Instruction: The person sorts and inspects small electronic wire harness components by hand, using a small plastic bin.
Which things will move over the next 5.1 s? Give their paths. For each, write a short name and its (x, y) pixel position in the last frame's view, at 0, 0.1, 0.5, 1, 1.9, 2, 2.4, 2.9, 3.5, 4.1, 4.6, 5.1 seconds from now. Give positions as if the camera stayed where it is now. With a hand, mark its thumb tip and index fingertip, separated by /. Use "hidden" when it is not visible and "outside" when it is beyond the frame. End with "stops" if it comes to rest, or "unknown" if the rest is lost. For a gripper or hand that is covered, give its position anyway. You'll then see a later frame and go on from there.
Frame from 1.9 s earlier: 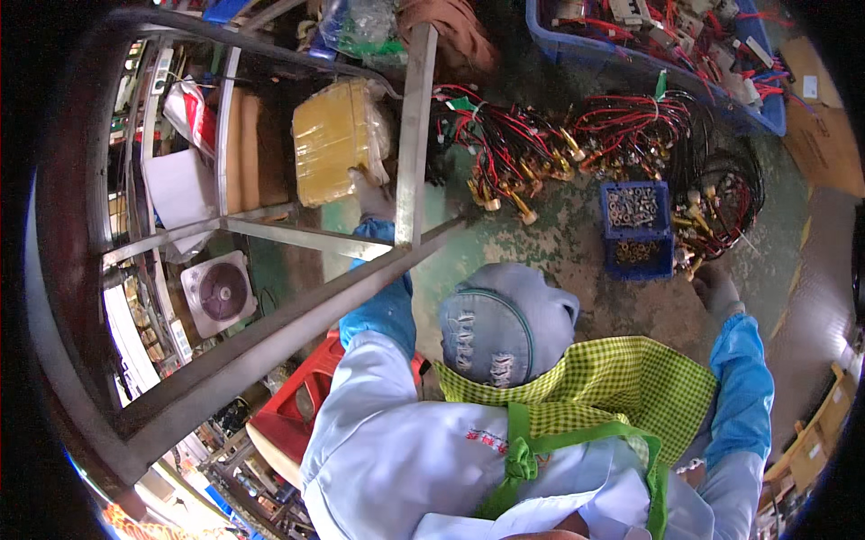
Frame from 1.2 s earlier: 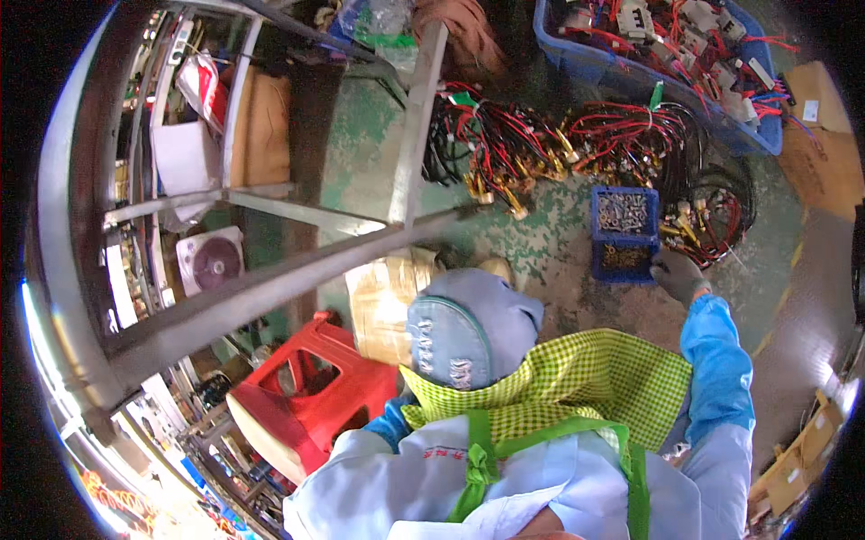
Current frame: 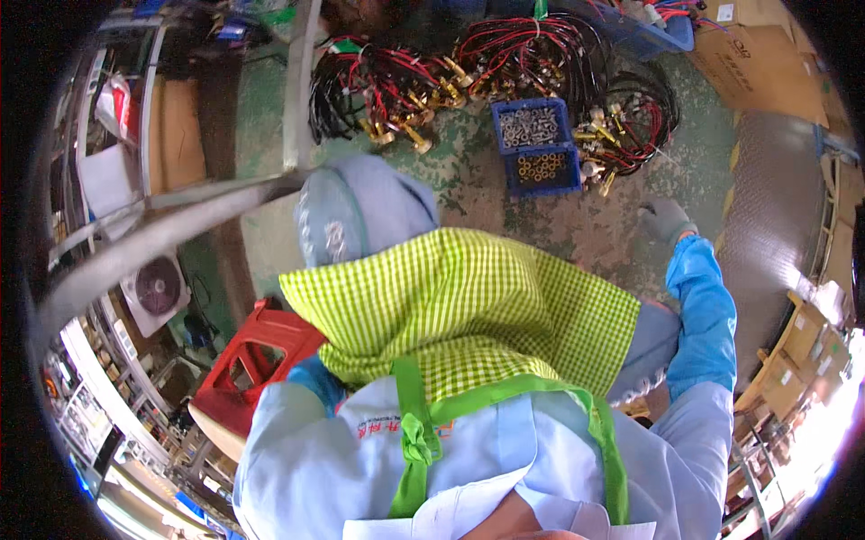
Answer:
red and black wire harness bundle with green tag: (530, 59) (530, 59) (530, 59) (530, 59) (558, 56) (559, 57) (561, 63) (526, 81) (532, 90) stops
small blue parts bin: (530, 126) (530, 126) (530, 126) (530, 126) (530, 126) (530, 126) (539, 165) (549, 164) stops
wire harness with brass connector: hidden hidden hidden hidden hidden hidden hidden hidden (521, 137) (519, 138) (501, 142) (503, 135)
left hand: (371, 298)/(368, 288) (332, 300)/(330, 291) (294, 289)/(290, 261) (513, 133)/(515, 110) (530, 52)/(520, 34) (527, 51)/(519, 34) (526, 57)/(528, 44) (506, 66)/(480, 65) (519, 160)/(521, 143) (522, 147)/(524, 137) (507, 159)/(499, 138) (512, 152)/(500, 157)
right hand: (643, 214)/(645, 206) (658, 211)/(660, 202) (783, 230)/(789, 213) (696, 174)/(699, 167) (567, 189)/(581, 168) (551, 178)/(546, 151) (545, 202)/(536, 191) (540, 155)/(551, 137) (552, 111)/(555, 107) (531, 158)/(526, 153) (520, 128)/(548, 111) (533, 114)/(533, 105)

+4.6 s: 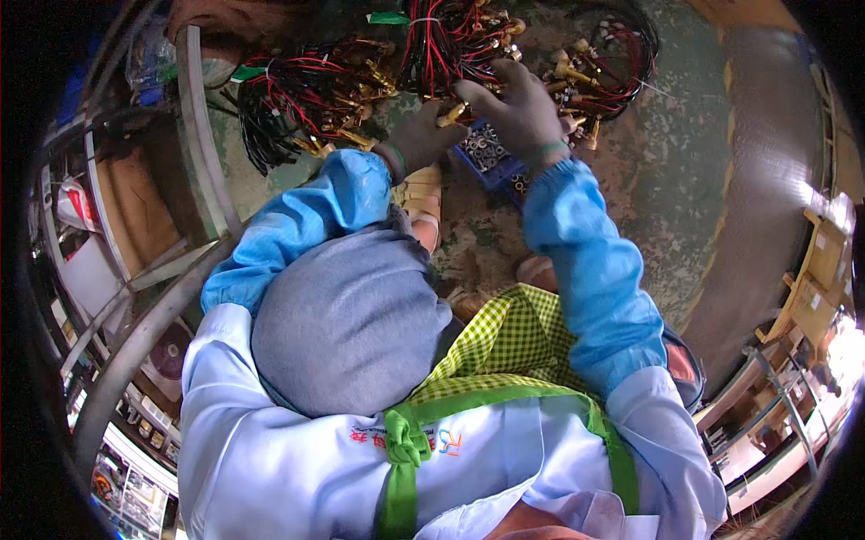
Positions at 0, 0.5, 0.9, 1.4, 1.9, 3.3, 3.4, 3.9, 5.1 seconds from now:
wire harness with brass connector: (453, 115) (450, 108) (453, 88) (442, 87) (490, 108) (485, 86) (479, 93) (496, 93) (506, 98)
left hand: (464, 134)/(450, 109) (465, 126)/(455, 134) (462, 113)/(464, 117) (452, 106)/(456, 113) (482, 124)/(496, 98) (493, 112)/(497, 94) (495, 112)/(495, 93) (490, 112)/(503, 72) (505, 109)/(505, 108)
right hand: (467, 95)/(498, 64) (479, 74)/(478, 62) (490, 72)/(491, 58) (486, 72)/(492, 54) (559, 107)/(553, 100) (509, 86)/(486, 90) (509, 81)/(488, 84) (499, 38)/(496, 38) (523, 144)/(526, 116)

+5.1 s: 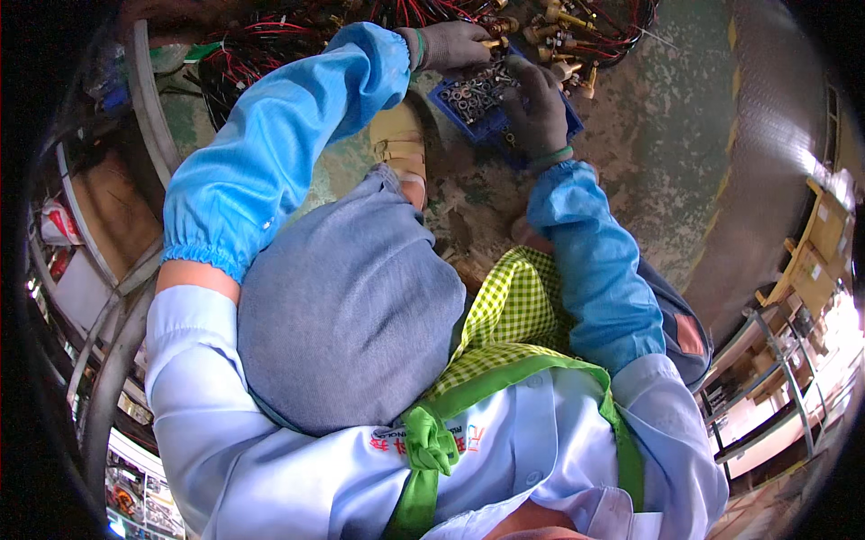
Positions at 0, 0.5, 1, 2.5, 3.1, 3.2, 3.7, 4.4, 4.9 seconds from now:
small blue parts bin: (477, 94) (477, 94) (477, 94) (477, 94) (470, 86) (475, 86) (469, 101) (474, 109) (456, 119)
small blue parts bin: (520, 139) (520, 139) (520, 139) (520, 139) (518, 130) (519, 133) (523, 130) (536, 131) (527, 120)
wire harness with brass connector: (489, 45) (488, 49) (485, 49) (497, 69) (473, 72) (469, 73) (450, 76) (466, 67) (477, 63)
left hand: (489, 56)/(489, 56) (489, 67)/(493, 53) (493, 64)/(499, 51) (494, 73)/(504, 53) (453, 65)/(455, 39) (454, 68)/(453, 41) (437, 101)/(440, 66) (467, 88)/(453, 49) (480, 81)/(483, 43)
right hand: (511, 92)/(512, 62) (513, 102)/(505, 85) (511, 92)/(511, 66) (587, 119)/(601, 119) (551, 122)/(565, 114) (552, 125)/(567, 118) (557, 126)/(572, 117) (557, 128)/(567, 115) (544, 112)/(562, 97)

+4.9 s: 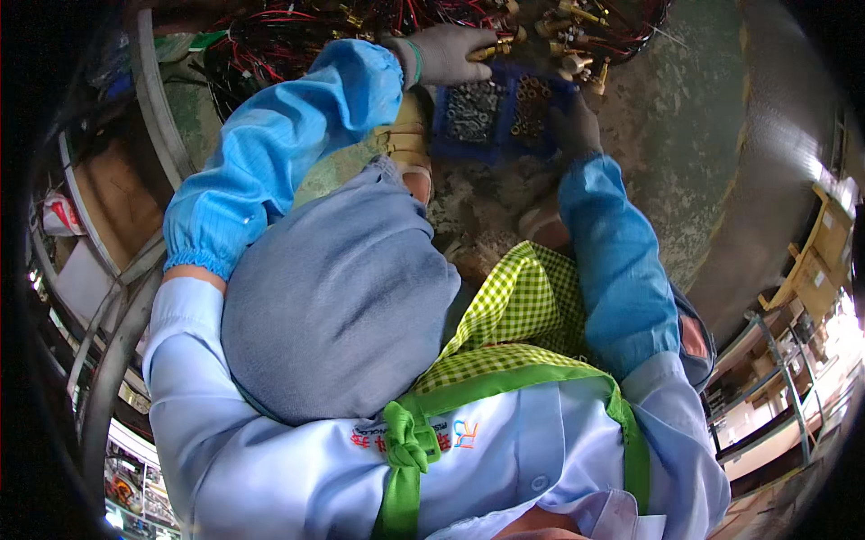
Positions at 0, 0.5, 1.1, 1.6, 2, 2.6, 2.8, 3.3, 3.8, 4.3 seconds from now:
small blue parts bin: (535, 111) (532, 93) (488, 129) (491, 105) (552, 105) (531, 73) stops
wire harness with brass connector: (484, 53) (460, 56) (442, 42) (459, 40) (469, 30) (517, 57) (524, 66) (450, 73) (450, 85) (452, 87)
left hand: (488, 71)/(491, 33) (456, 73)/(460, 42) (452, 60)/(446, 23) (453, 49)/(452, 22) (466, 46)/(465, 19) (498, 79)/(512, 46) (499, 81)/(518, 55) (419, 93)/(446, 80) (412, 87)/(450, 74) (416, 88)/(449, 74)
right hand: (552, 104)/(570, 89) (543, 125)/(557, 106) (513, 107)/(520, 87) (500, 119)/(503, 96) (578, 126)/(587, 110) (565, 81)/(578, 57) (546, 73)/(540, 49) (508, 92)/(494, 84) (492, 97)/(479, 85) (476, 103)/(468, 84)

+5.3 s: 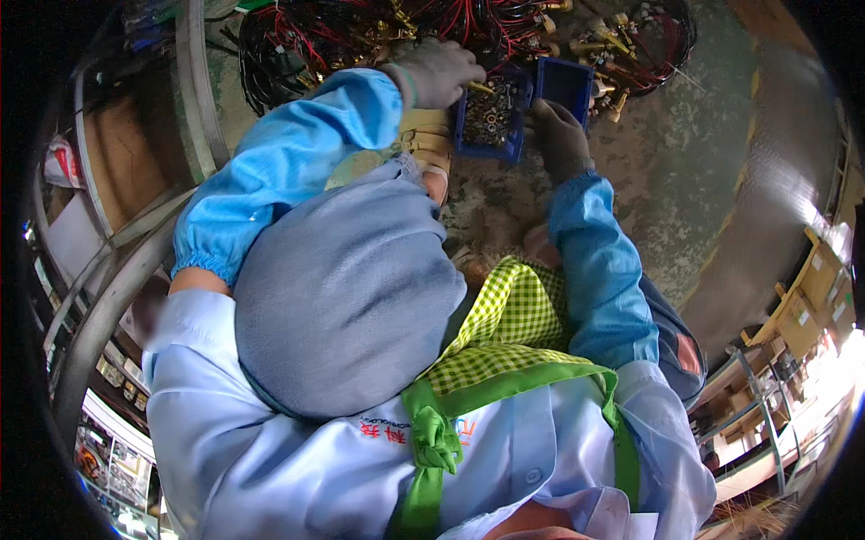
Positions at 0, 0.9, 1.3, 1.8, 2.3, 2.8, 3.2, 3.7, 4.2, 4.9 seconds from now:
wire harness with brass connector: hidden (444, 49) (508, 76) (472, 96) (468, 97) (470, 99) (487, 96) (494, 81) stops
left hand: (456, 87)/(476, 74) (450, 53)/(439, 32) (520, 81)/(515, 64) (479, 107)/(480, 81) (469, 107)/(472, 81) (470, 108)/(476, 83) (484, 106)/(485, 70) (494, 87)/(488, 102) (495, 88)/(485, 101) (496, 92)/(482, 106)
right hand: (539, 103)/(534, 100) (563, 29)/(565, 18) (540, 68)/(533, 64) (524, 113)/(521, 98) (522, 116)/(511, 103) (512, 118)/(502, 104) (532, 96)/(523, 98) (509, 120)/(500, 95) (525, 120)/(517, 98) (512, 125)/(504, 115)

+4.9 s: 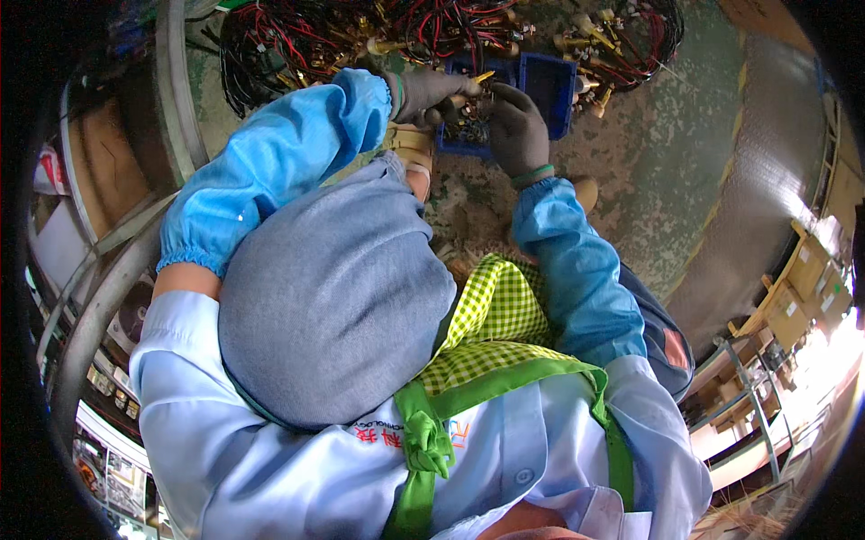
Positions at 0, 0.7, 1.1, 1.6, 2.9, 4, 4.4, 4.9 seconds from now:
wire harness with brass connector: hidden hidden hidden hidden (417, 69) (465, 74) stops
left hand: (478, 88)/(464, 102) (482, 91)/(473, 103) (483, 110)/(479, 102) (478, 110)/(473, 105) (395, 71)/(384, 57) (465, 78)/(453, 77) (473, 87)/(457, 79) (466, 88)/(452, 77)
right hand: (495, 122)/(487, 111) (491, 119)/(488, 100) (492, 113)/(494, 92) (496, 109)/(499, 82) (520, 38)/(517, 16) (495, 108)/(488, 85) (493, 107)/(487, 94) (499, 108)/(494, 87)

